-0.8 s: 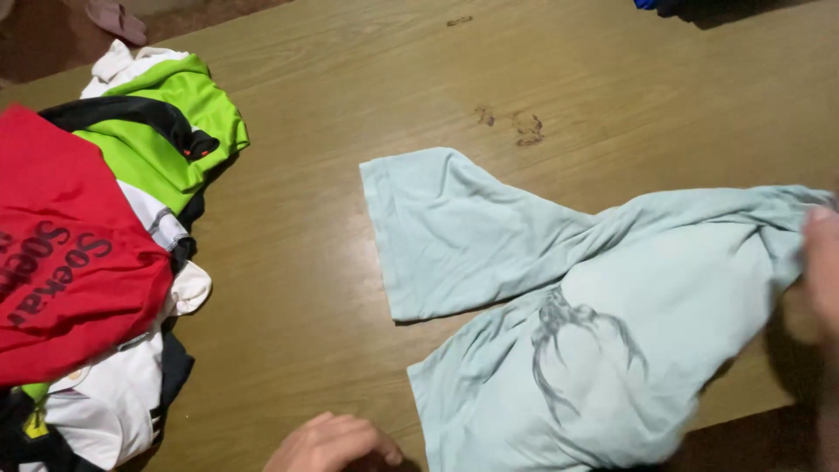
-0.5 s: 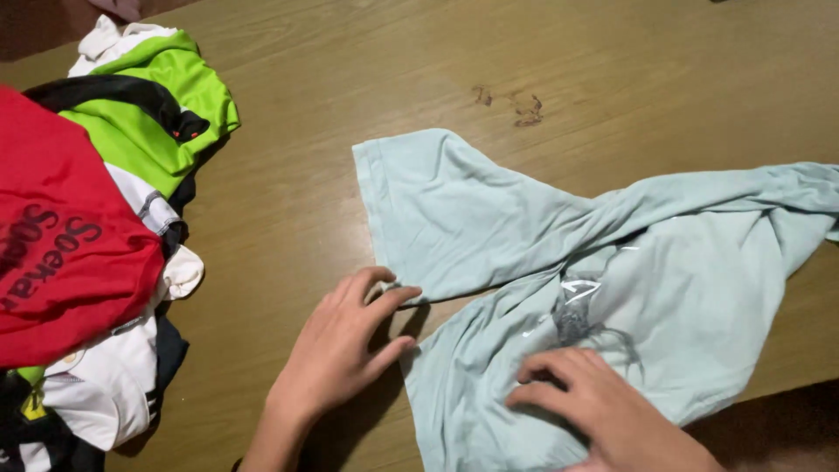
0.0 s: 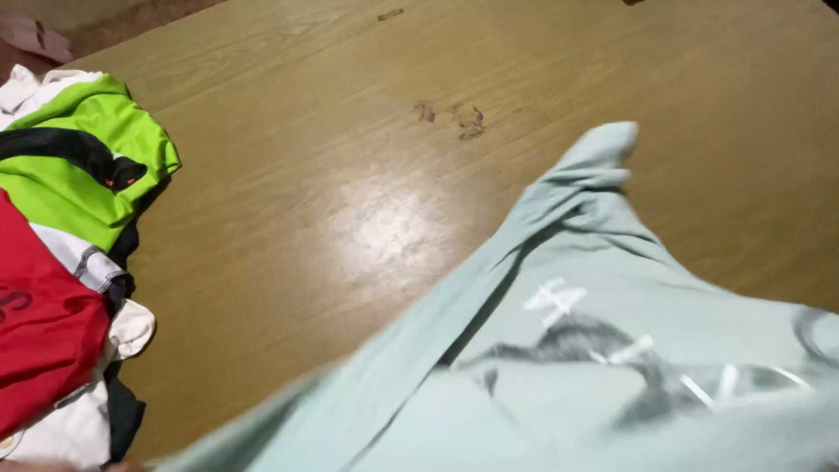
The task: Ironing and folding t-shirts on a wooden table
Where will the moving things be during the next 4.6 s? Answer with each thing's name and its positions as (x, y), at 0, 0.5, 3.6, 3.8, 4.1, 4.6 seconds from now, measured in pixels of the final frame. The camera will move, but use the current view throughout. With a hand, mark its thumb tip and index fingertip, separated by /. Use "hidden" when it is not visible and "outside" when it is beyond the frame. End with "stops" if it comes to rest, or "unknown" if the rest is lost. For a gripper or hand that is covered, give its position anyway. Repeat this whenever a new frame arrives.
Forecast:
pale mint green t-shirt: (515, 269) (479, 236) (312, 58) (350, 166) (402, 208) (402, 208)

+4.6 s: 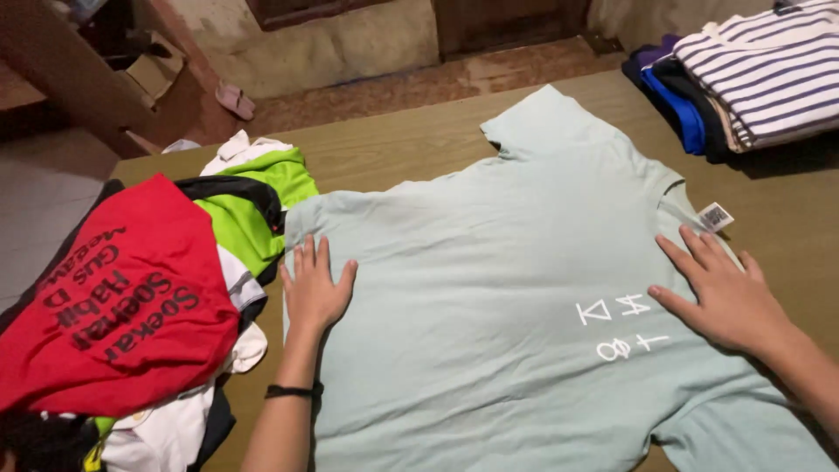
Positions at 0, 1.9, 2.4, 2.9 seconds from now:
pale mint green t-shirt: (505, 308) (521, 287) (513, 289) (506, 321)
right hand: (652, 289)/(659, 237) outside outside outside

